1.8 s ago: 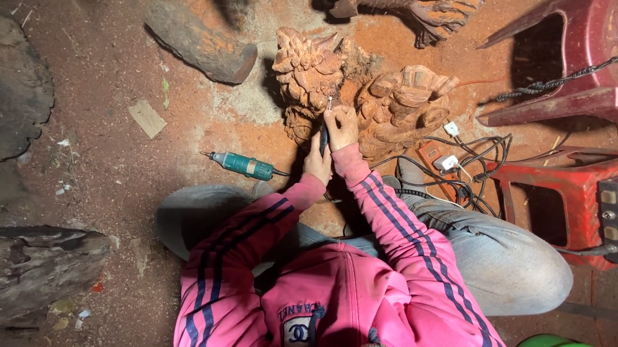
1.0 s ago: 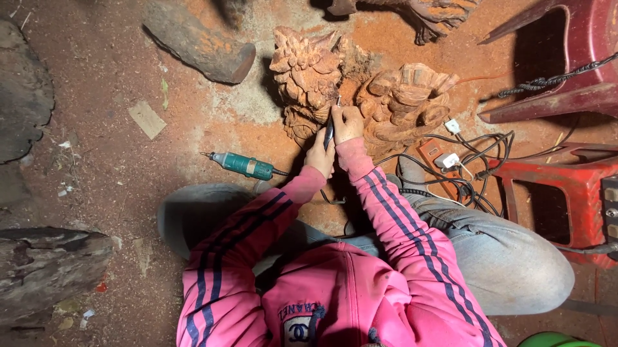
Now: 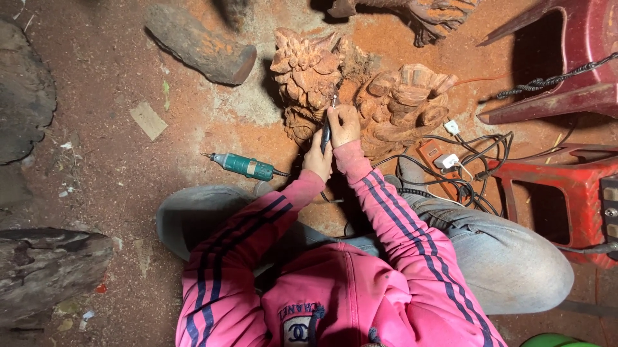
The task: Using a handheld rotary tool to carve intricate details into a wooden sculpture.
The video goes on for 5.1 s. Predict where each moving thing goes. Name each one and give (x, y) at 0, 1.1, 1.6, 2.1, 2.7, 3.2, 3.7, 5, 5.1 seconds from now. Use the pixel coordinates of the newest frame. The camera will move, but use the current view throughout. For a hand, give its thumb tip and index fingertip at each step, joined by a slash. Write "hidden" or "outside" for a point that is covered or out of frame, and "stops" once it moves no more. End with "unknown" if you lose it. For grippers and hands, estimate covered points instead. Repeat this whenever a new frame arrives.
black rotary carving handpiece: (326, 132) (327, 131) (327, 130) (329, 128) (330, 125) (327, 139) (331, 140) (335, 143) (334, 143)
ball-tipped carving bit: (333, 100) (335, 100) (335, 96) (337, 96) (339, 93) (326, 106) (329, 108) stops
left hand: (328, 144)/(326, 132) (330, 142)/(328, 131) (330, 140)/(329, 128) (332, 139)/(331, 128) (332, 136)/(331, 126) (333, 149)/(331, 140) (337, 146)/(334, 139) (345, 151)/(341, 144) (344, 152)/(340, 146)
right hand: (330, 108)/(330, 116) (331, 107)/(332, 118) (331, 104)/(332, 112) (334, 103)/(333, 113) (336, 102)/(336, 114) (322, 118)/(324, 124) (321, 119)/(324, 127) stops

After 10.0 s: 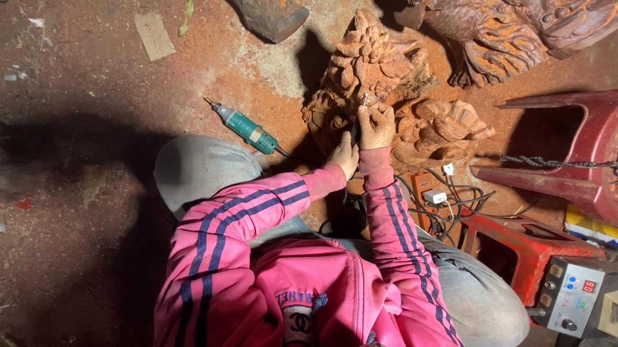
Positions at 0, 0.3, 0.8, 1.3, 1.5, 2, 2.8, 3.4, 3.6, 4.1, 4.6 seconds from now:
black rotary carving handpiece: (354, 133) (351, 135) (352, 134) (351, 136) (350, 135) (341, 118) (350, 111) (349, 106) (354, 111) (412, 162) (409, 189)
ball-tipped carving bit: (365, 99) (361, 102) (362, 101) (362, 102) (358, 102) (360, 87) (373, 86) (381, 61) (390, 67) (440, 111) (451, 148)
left hand: (356, 146)/(350, 133) (353, 148)/(349, 140) (353, 149)/(348, 139) (353, 148)/(349, 142) (350, 148)/(347, 144) (342, 123)/(339, 132) (349, 119)/(347, 113) (352, 107)/(349, 104) (359, 113)/(357, 109) (418, 161)/(416, 144) (417, 189)/(420, 178)
right hand: (361, 107)/(360, 118) (356, 110)/(355, 120) (356, 109)/(356, 120) (357, 110)/(357, 120) (354, 110)/(356, 119) (350, 100)/(341, 121) (360, 92)/(354, 106) (365, 83)/(354, 96) (383, 126)/(382, 134) (398, 186)/(405, 184) (413, 218)/(413, 205)

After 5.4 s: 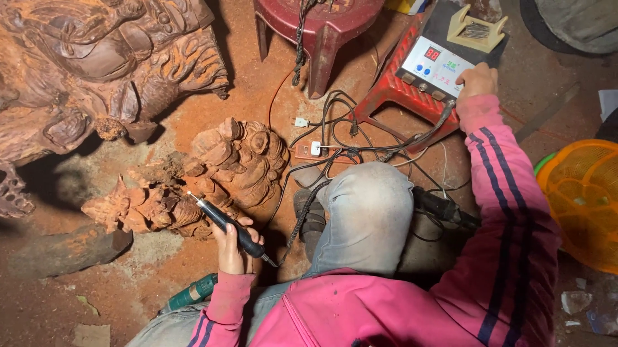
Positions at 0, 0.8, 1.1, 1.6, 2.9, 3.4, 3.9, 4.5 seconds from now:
black rotary carving handpiece: (230, 227) (231, 225) (228, 227) (227, 224) (239, 243) (236, 253) (227, 253) (227, 298)
ball-tipped carving bit: (192, 196) (197, 194) (195, 196) (193, 193) (201, 219) (195, 234) (192, 224) (190, 274)
small cream bit holder tray: (476, 30) (476, 30) (476, 30) (462, 28) hidden hidden hidden hidden
left hand: (229, 225)/(224, 214) (231, 223)/(222, 209) (228, 224)/(226, 218) (226, 220)/(222, 211) (237, 241)/(234, 234) (234, 252)/(233, 243) (239, 257)/(235, 245) (260, 306)/(259, 314)
right hand: (469, 86)/(460, 85) (471, 83)/(460, 82) (479, 58)/(476, 52) (470, 44)/(477, 43) unknown

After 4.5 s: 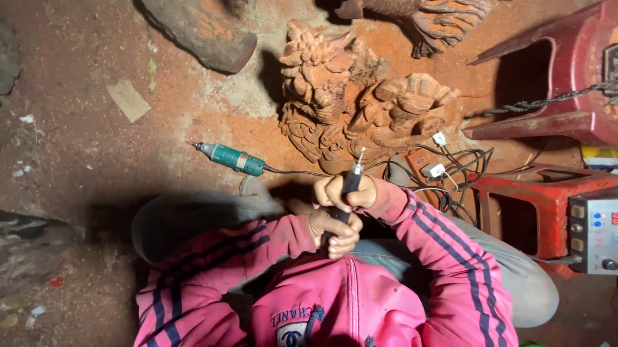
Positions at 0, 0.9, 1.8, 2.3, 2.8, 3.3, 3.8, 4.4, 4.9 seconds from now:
black rotary carving handpiece: (344, 200) (331, 164) (342, 162) (346, 163) (345, 158) (345, 164) (367, 172) (360, 172) (358, 173)
ball-tipped carving bit: (361, 154) (343, 134) (386, 135) (477, 119) (557, 104) outside stops
thin metal carving bit: hidden hidden hidden hidden hidden hidden (419, 142) (380, 144) (379, 144)
left hand: (349, 231)/(337, 234) (325, 182)/(325, 186) (347, 180)/(340, 190) (350, 181)/(342, 186) (351, 177)/(346, 182) (351, 181)/(346, 186) (373, 190)/(358, 195) (366, 190)/(355, 195) (364, 188)/(354, 194)
right hand: (354, 201)/(351, 212) (319, 155)/(331, 168) (389, 126)/(377, 137) outside (606, 82)/(611, 84) outside (432, 133)/(431, 121) (393, 131)/(393, 126) (393, 133)/(394, 128)

